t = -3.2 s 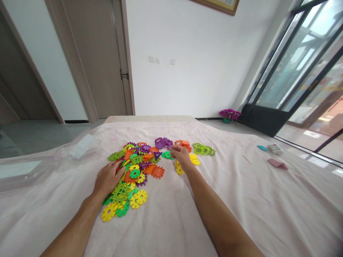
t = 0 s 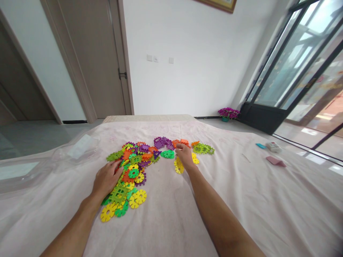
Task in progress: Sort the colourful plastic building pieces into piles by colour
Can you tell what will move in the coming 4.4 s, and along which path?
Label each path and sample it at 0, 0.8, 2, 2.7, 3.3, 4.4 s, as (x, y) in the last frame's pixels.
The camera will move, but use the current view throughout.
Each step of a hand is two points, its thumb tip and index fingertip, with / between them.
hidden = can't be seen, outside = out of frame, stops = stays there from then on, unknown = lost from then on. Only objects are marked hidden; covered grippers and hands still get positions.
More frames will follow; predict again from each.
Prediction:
orange square piece: (195, 145) (193, 145) (182, 140) hidden hidden hidden
right hand: (176, 150)/(174, 146) (194, 149)/(195, 142) (180, 148)/(175, 146) (149, 175)/(148, 173) (138, 204)/(139, 192) (140, 187)/(140, 179)

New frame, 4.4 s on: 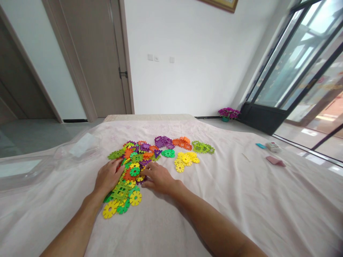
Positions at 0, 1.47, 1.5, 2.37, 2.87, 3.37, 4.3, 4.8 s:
purple square grid piece: (143, 179) (143, 179) (143, 179) (155, 167) (164, 150) (163, 143) hidden hidden
lime square grid piece: (121, 191) (121, 191) (121, 191) (121, 191) (121, 191) (121, 191) (121, 191) (128, 196)
right hand: (141, 185)/(142, 177) (163, 165)/(161, 164) (159, 168)/(158, 167) (159, 161)/(163, 168) (164, 149)/(166, 153) unknown

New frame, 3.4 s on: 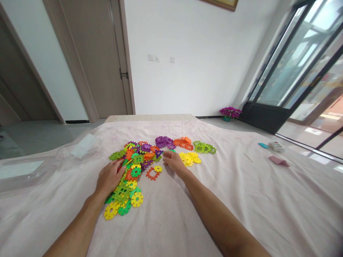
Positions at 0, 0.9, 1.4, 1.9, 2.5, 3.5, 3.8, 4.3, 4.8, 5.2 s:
small yellow gear piece: (158, 169) (158, 169) (158, 169) (158, 169) (158, 169) (159, 171) (168, 161) hidden hidden hidden
small purple gear piece: (159, 153) (157, 155) (156, 156) (159, 155) (166, 152) hidden hidden hidden hidden hidden
green round gear piece: (136, 172) (136, 172) (136, 172) (136, 172) (136, 172) (136, 172) (136, 172) (136, 172) (145, 173) (147, 167)
orange square piece: (131, 176) (131, 176) (131, 174) (141, 177) stops
lime square grid piece: (123, 193) (123, 193) (129, 197) stops
left hand: (124, 165)/(123, 161) (124, 165)/(123, 161) (128, 163)/(124, 157) (118, 163)/(118, 157) (122, 164)/(124, 160) stops

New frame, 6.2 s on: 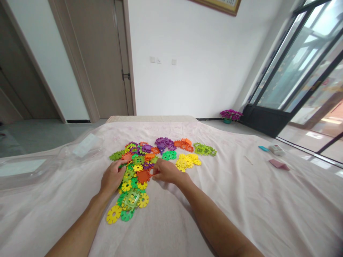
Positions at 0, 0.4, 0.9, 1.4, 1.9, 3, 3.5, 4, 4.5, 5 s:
orange open frame piece: (152, 172) (151, 168) (165, 157) (185, 146) (185, 144) hidden hidden hidden hidden hidden
orange square piece: (144, 176) (144, 176) (144, 176) (144, 176) (144, 176) (146, 170) (165, 158) (186, 144) hidden hidden
large yellow gear piece: (114, 214) (114, 214) (114, 214) (114, 214) (114, 214) (114, 214) (114, 214) (114, 214) (114, 214) (120, 205)
right hand: (156, 178)/(155, 176) (158, 170)/(157, 171) (171, 154)/(172, 159) (184, 146)/(187, 147) (159, 160)/(158, 157) (149, 174)/(148, 176) (168, 158)/(166, 158) unknown

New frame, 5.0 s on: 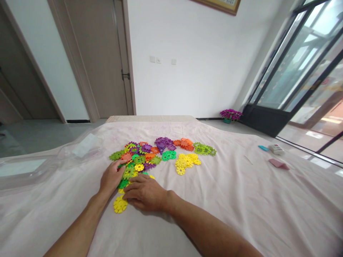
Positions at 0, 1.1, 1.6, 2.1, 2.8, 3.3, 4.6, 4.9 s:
lime square grid piece: hidden (152, 176) (168, 154) (204, 149) stops
yellow round gear piece: (145, 183) (145, 183) (145, 183) (145, 183) (145, 183) (145, 183) (149, 180) (159, 167)
right hand: (128, 203)/(124, 200) (153, 182)/(153, 171) (171, 152)/(172, 153) (204, 148)/(208, 144) (160, 177)/(161, 173) (159, 179)/(158, 173) (152, 185)/(154, 180) (162, 170)/(165, 168)

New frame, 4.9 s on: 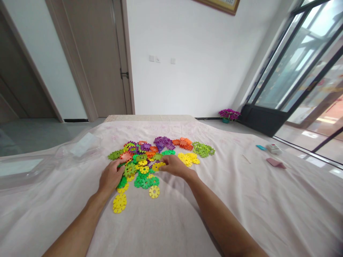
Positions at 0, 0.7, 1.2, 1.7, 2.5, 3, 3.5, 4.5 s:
yellow round gear piece: (158, 166) (176, 168) stops
right hand: (161, 169)/(164, 168) (173, 163)/(170, 163) (158, 188)/(156, 182) (154, 194)/(153, 181) (155, 191)/(153, 187) (154, 192)/(152, 181) (154, 192)/(151, 177) (145, 200)/(150, 181)

